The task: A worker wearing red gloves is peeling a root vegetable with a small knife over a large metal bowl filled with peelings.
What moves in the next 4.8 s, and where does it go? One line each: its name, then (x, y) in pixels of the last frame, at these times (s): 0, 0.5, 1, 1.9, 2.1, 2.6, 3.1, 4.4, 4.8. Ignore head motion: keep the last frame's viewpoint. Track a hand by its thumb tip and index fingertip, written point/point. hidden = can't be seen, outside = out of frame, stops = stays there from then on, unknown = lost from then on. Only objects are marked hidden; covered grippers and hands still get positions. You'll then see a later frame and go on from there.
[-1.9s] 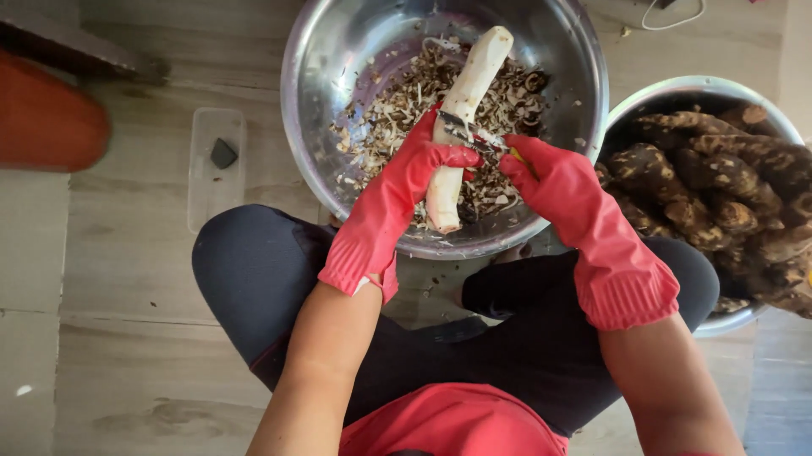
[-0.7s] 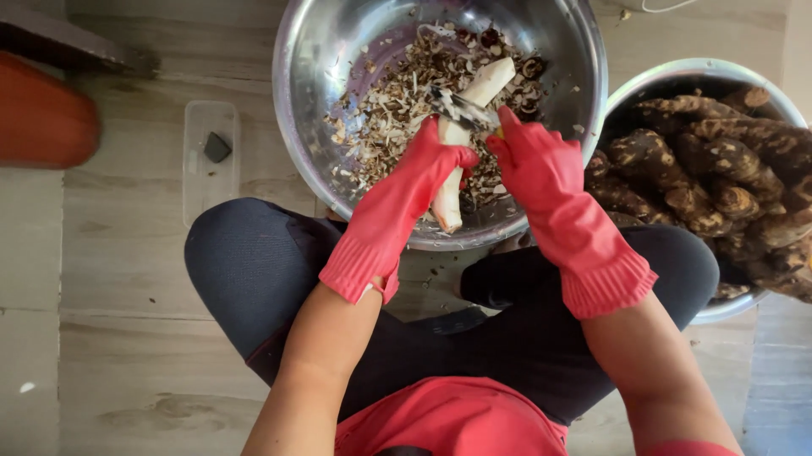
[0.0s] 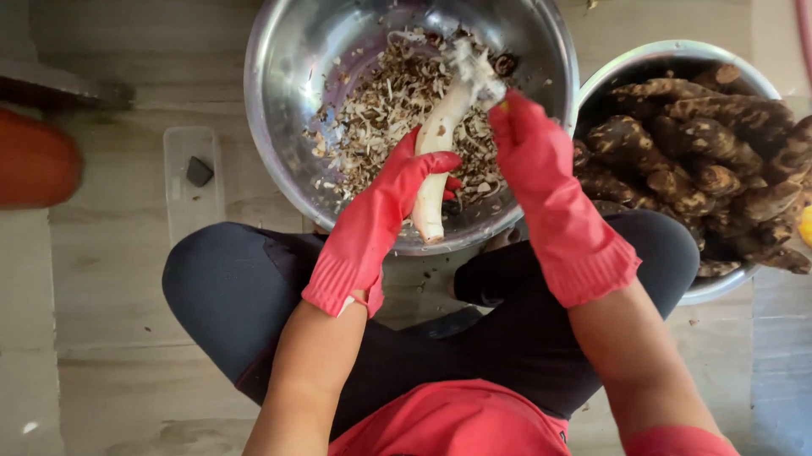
long peeled white root: (436, 137) (440, 142) (428, 139) (441, 140) (437, 138) (443, 143) (439, 156) (413, 132) (416, 137)
yellow-handled peeler: (491, 86) (515, 75) (511, 80) (477, 91) (524, 62) (468, 107) (486, 79) (466, 106) (446, 129)
left hand: (459, 162)/(446, 134) (462, 171)/(442, 134) (452, 160)/(428, 127) (451, 155)/(464, 138) (445, 151)/(468, 138) (442, 140)/(474, 150) (439, 136)/(468, 143) (390, 110)/(441, 127) (473, 187)/(481, 226)
right hand: (509, 102)/(508, 108) (513, 96)/(521, 93) (516, 94)/(518, 105) (504, 110)/(494, 97) (531, 87)/(530, 81) (490, 121)/(490, 114) (490, 113)/(499, 110) (461, 133)/(471, 123) (470, 141)/(464, 142)

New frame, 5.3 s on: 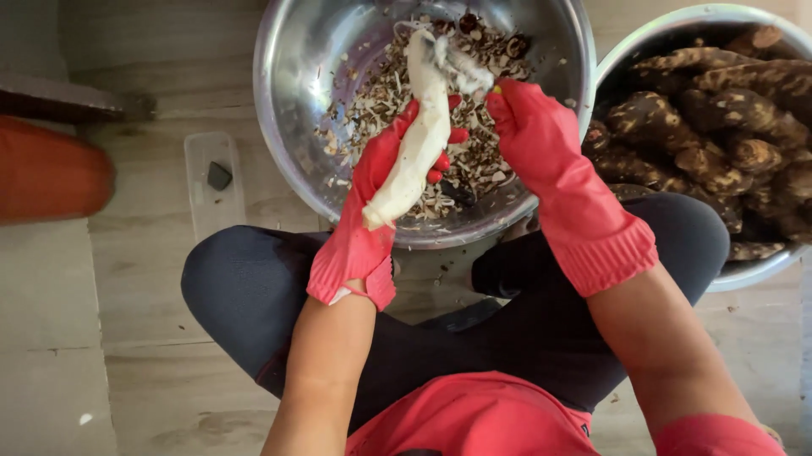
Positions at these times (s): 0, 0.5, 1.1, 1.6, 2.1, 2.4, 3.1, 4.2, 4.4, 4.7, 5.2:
long peeled white root: (429, 129) (448, 144) (474, 169) (466, 158) (418, 132) (394, 128) (385, 124) (384, 117) (395, 122) (425, 127) (423, 133)
yellow-handled peeler: (481, 81) (472, 104) (520, 55) (492, 94) (492, 79) (416, 190) (410, 179) (467, 109) (459, 139) (472, 139) (492, 142)
left hand: (522, 181)/(504, 222) (483, 187)/(456, 207) (467, 158)/(497, 163) (470, 149)/(485, 160) (464, 31)/(499, 46) (354, 92)/(400, 94) (355, 88)/(381, 87) (362, 75)/(361, 71) (389, 83)/(356, 89) (424, 83)/(406, 67) (360, 79)/(381, 76)
right hand: (497, 111)/(491, 102) (495, 114)/(489, 90) (530, 80)/(530, 82) (515, 102)/(510, 109) (493, 112)/(498, 115) (438, 199)/(430, 179) (442, 167)/(448, 185) (468, 129)/(452, 156) (462, 135)/(442, 155) (473, 127)/(455, 152) (483, 127)/(476, 142)

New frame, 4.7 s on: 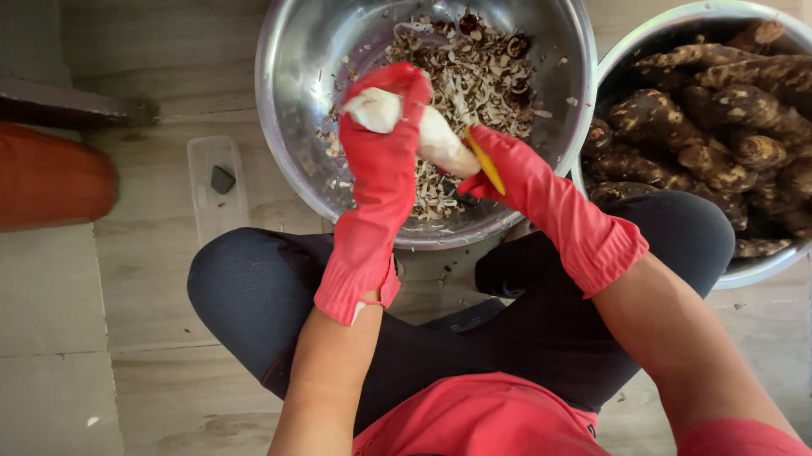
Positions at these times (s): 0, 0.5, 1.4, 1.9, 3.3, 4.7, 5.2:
long peeled white root: (425, 129) (423, 135) (412, 133) (427, 145) (655, 132) outside outside
yellow-handled peeler: (472, 139) (493, 142) (447, 145) (473, 105) (493, 183) stops
left hand: (424, 85)/(405, 69) (360, 83)/(380, 79) (439, 152)/(419, 112) (447, 167)/(430, 133) (603, 84)/(651, 63) unknown
right hand: (473, 128)/(456, 153) (483, 128)/(476, 142) (458, 167)/(460, 156) (468, 146)/(478, 117) (672, 194)/(662, 119) outside outside

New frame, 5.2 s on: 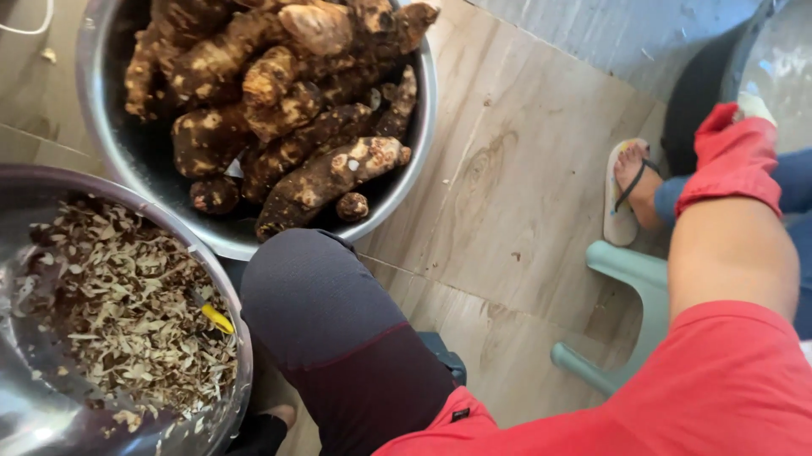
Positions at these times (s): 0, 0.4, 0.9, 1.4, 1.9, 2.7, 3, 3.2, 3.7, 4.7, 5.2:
black peeler: (303, 234) (303, 234) (303, 234) (303, 234) (303, 234) (303, 234) (303, 234) (292, 238) (263, 249) (208, 306) (159, 291)
right hand: (723, 103)/(731, 128) (562, 155)/(557, 150) (81, 212)/(75, 194) (59, 280)/(67, 246) outside outside (79, 392)/(93, 378) (214, 328)/(213, 317) (174, 368)/(179, 359) outside outside

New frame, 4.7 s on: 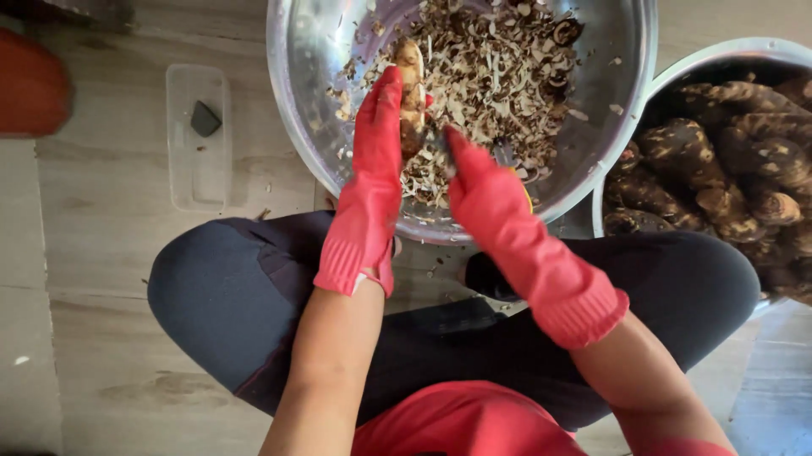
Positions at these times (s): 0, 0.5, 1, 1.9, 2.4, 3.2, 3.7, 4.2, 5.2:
short brown root: (411, 99) (428, 102) (434, 110) (421, 113) (427, 117) (448, 118) (398, 96) (396, 97) (424, 106)
black peeler: (448, 142) (459, 95) (450, 122) (441, 123) (443, 99) (452, 110) (417, 164) (414, 149) (440, 130)
left hand: (404, 76)/(419, 80) (421, 74)/(438, 79) (404, 78)/(439, 100) (396, 79)/(443, 85) (398, 74)/(439, 85) (429, 80)/(454, 102) (370, 60)/(414, 61) (377, 75)/(407, 73) (403, 70)/(441, 82)
right hand: (462, 161)/(449, 126) (472, 122)/(466, 97) (457, 144)/(462, 108) (453, 156)/(462, 115) (459, 132)/(474, 91) (451, 148)/(476, 98) (483, 194)/(464, 164) (469, 193)/(449, 155) (452, 177)/(435, 168)

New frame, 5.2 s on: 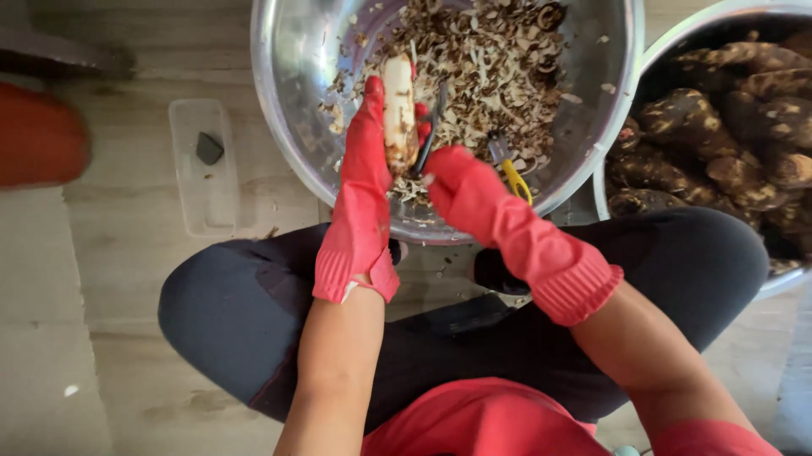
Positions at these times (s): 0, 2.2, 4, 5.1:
short brown root: (400, 111) (357, 87) (404, 114) (379, 103)
black peeler: (430, 130) (406, 130) (442, 81) (423, 137)
left hand: (372, 80)/(415, 85) (330, 71)/(351, 57) (371, 83)/(422, 100) (355, 80)/(378, 78)
right hand: (436, 178)/(421, 170) (446, 170)/(425, 109) (448, 125)/(442, 91) (428, 166)/(429, 122)

